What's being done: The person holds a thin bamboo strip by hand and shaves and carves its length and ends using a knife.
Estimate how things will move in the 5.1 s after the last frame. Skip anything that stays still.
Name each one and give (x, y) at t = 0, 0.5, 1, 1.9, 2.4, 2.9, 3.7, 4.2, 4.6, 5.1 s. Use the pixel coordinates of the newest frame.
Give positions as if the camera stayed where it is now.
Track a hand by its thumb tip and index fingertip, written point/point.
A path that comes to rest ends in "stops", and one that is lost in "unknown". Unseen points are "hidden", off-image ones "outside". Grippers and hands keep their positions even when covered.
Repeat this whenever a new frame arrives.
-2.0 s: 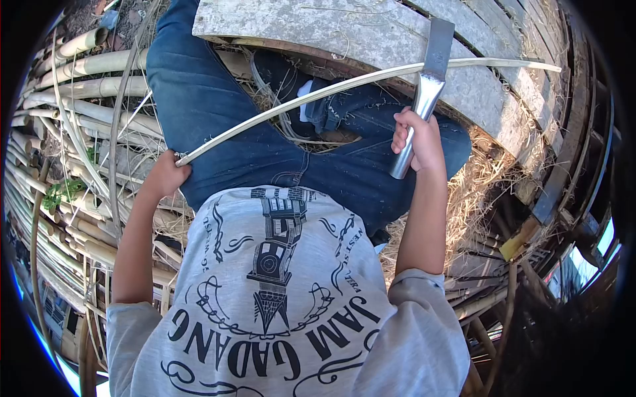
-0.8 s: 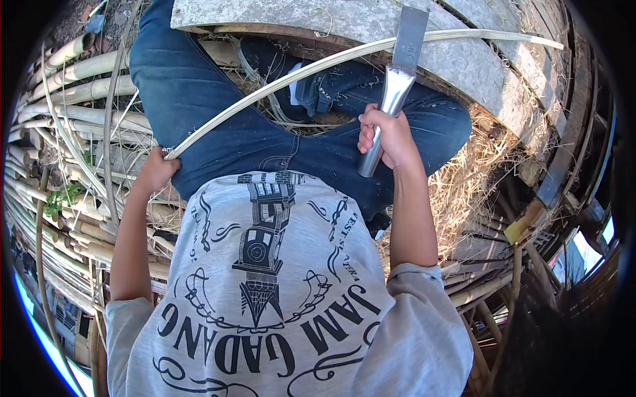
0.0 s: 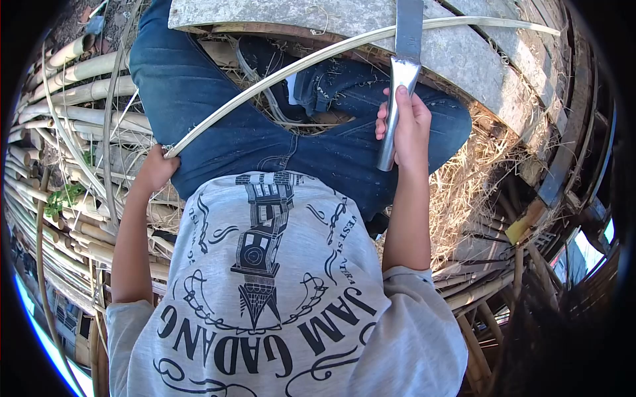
thin bamboo strip: (340, 47) (340, 52) (338, 56) (335, 53) (334, 55) (335, 56) (334, 49) (348, 41) stops
steel knife with metal handle: (403, 75) (414, 77) (406, 79) (411, 73) (355, 89) (426, 69) (414, 72) (420, 72) (439, 72) (420, 73)
left hand: (174, 158)/(165, 150) (174, 159)/(164, 153) (174, 159)/(164, 152) (175, 158)/(164, 153) (174, 159)/(165, 153) (175, 159)/(165, 154) (182, 155)/(170, 149) (195, 143)/(182, 139) stops
right hand: (402, 84)/(384, 94) (414, 82)/(401, 101) (405, 87)/(391, 98) (409, 85)/(398, 93) (350, 107)/(354, 113) (414, 80)/(412, 92) (398, 82)/(403, 96) (407, 83)/(409, 94) (414, 82)/(416, 90) (407, 85)/(409, 93)

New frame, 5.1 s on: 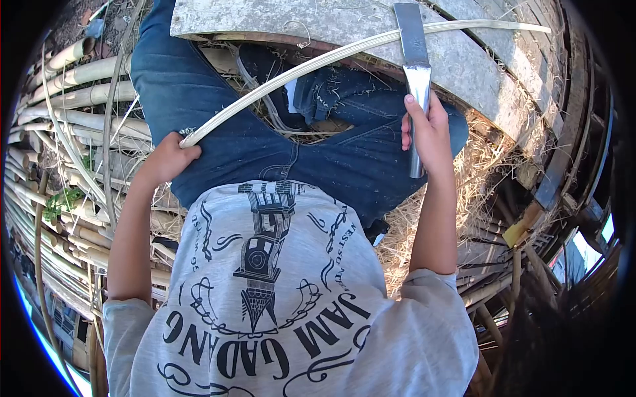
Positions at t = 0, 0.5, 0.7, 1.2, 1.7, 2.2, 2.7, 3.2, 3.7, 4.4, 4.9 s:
steel knife with metal handle: (418, 83) (404, 85) (431, 84) (418, 83) (391, 92) (375, 85) (339, 90) (335, 95) (394, 76) (376, 80) (372, 78)
left hand: (196, 149)/(181, 145) (195, 150)/(181, 149) (200, 148)/(187, 148) (199, 147)/(185, 144) (196, 148)/(183, 147) (199, 148)/(185, 148) (199, 145)/(187, 143) (198, 146)/(182, 147) (202, 147)/(188, 159) stops
right hand: (405, 96)/(407, 103) (388, 100)/(391, 105) (401, 95)/(403, 99) (405, 98)/(408, 103) (375, 110)/(382, 113) (360, 107)/(370, 107) (338, 121)/(352, 115) (330, 129)/(346, 116) (373, 110)/(385, 100) (361, 117)/(373, 104) (363, 116)/(372, 103)

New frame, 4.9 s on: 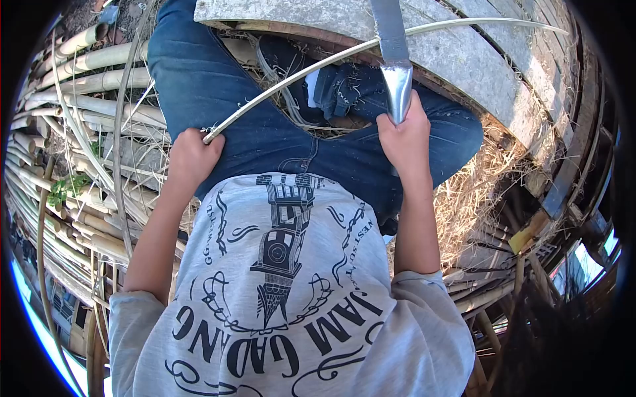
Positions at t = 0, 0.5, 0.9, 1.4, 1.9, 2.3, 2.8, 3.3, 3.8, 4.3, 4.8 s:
thin bamboo strip: (366, 46) (364, 44) (364, 44) (364, 42) (356, 45) (360, 43) (361, 42) (363, 37) (377, 31) (380, 29) (384, 27)
steel knife with metal handle: (397, 77) (421, 74) (421, 76) (370, 79) (425, 61) (359, 75) (370, 80) (339, 90) (401, 69) (366, 81) (349, 79)
left hand: (217, 135)/(202, 148) (220, 132)/(205, 145) (219, 132)/(204, 143) (221, 128)/(206, 140) (218, 131)/(202, 138) (219, 132)/(203, 136) (220, 131)/(206, 133) (227, 123)/(211, 128) (260, 117)/(238, 122) (262, 114)/(236, 115) (263, 112)/(236, 115)
right hand: (387, 114)/(396, 102) (394, 109)/(403, 97) (390, 106)/(403, 99) (358, 114)/(370, 101) (407, 87)/(421, 90) (360, 112)/(372, 99) (361, 119)/(374, 102) (343, 130)/(350, 113) (373, 107)/(384, 97) (359, 126)/(368, 111) (344, 119)/(355, 105)

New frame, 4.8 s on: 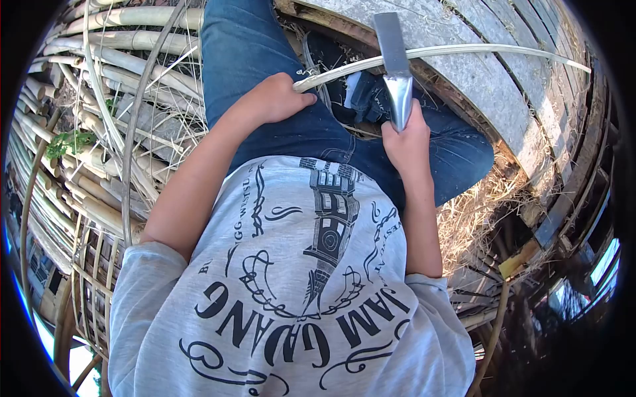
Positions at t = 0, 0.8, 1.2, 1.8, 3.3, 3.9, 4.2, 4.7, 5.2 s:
thin bamboo strip: (437, 51) (428, 63) (425, 63) (418, 69) (388, 58) (399, 67) (395, 72) (394, 66) (395, 66)
steel knife with metal handle: (399, 87) (384, 90) (379, 103) (445, 100) (383, 96) (420, 100) (400, 99) (373, 108) (403, 103)
left hand: (314, 99)/(282, 96) (316, 113)/(296, 111) (312, 109)/(296, 109) (303, 120)/(287, 123) (281, 134)/(265, 142) (274, 136)/(263, 144) (278, 141)/(260, 151) (279, 140)/(263, 149) (289, 141)/(275, 149)
right hand: (387, 121)/(399, 111) (386, 119)/(396, 107) (383, 123)/(400, 121) (436, 117)/(441, 123) (390, 113)/(398, 113) (418, 121)/(425, 125) (410, 118)/(417, 118) (384, 126)/(392, 123) (411, 119)/(420, 117)

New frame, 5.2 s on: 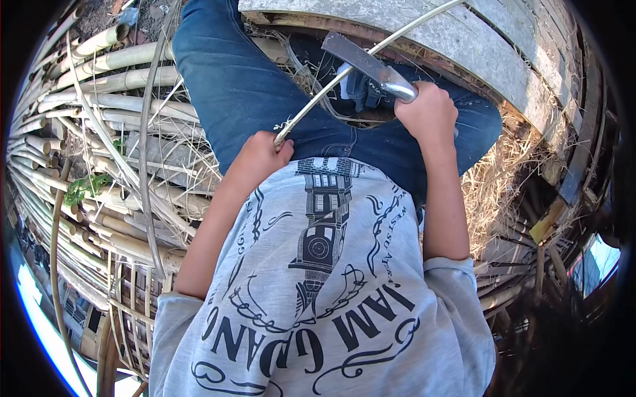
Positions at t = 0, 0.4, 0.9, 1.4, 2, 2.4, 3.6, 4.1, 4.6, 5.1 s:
thin bamboo strip: (376, 49) (375, 47) (380, 36) (398, 23) (405, 15) (394, 17) (373, 33) (383, 36) (368, 49) (356, 60)
steel knife with metal handle: (394, 83) (391, 85) (365, 92) (418, 60) (434, 61) (432, 62) (446, 62) (486, 37) (433, 59) (393, 79)
left hand: (290, 145)/(279, 156) (285, 146)/(271, 157) (285, 148)/(270, 162) (290, 143)/(270, 158) (286, 144)/(261, 159) (269, 153)/(246, 167) (236, 180)/(225, 184) (243, 176)/(233, 178) stops
right hand: (405, 98)/(414, 94) (398, 105)/(405, 104) (387, 112)/(397, 106) (423, 82)/(432, 81) (442, 85)/(447, 86) (441, 86)/(445, 87) (449, 85)/(456, 82) (483, 43)/(479, 59) (432, 67)/(441, 83) (393, 91)/(411, 105)

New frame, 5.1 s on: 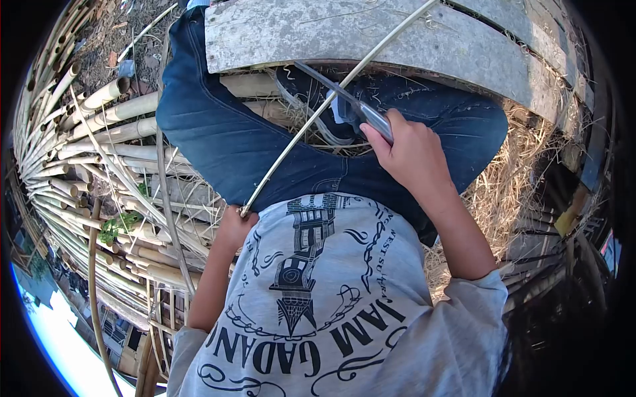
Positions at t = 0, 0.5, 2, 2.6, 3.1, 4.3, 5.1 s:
thin bamboo strip: (343, 83) (344, 87) (350, 80) (347, 96) (351, 98) (360, 108) (363, 102)
steel knife with metal handle: (368, 112) (354, 123) (357, 132) (348, 142) (347, 146) (464, 63) (349, 158)
left hand: (255, 216)/(247, 215) (253, 214)/(246, 217) (274, 201)/(267, 214) (279, 212)/(274, 224) (279, 214)/(271, 228) (279, 225)/(270, 234) (274, 212)/(270, 210)
right hand: (367, 127)/(392, 134) (351, 138)/(375, 142) (352, 150)/(378, 154) (343, 159)/(370, 160) (343, 165)/(372, 167) (453, 73)/(469, 95) (357, 170)/(370, 164)

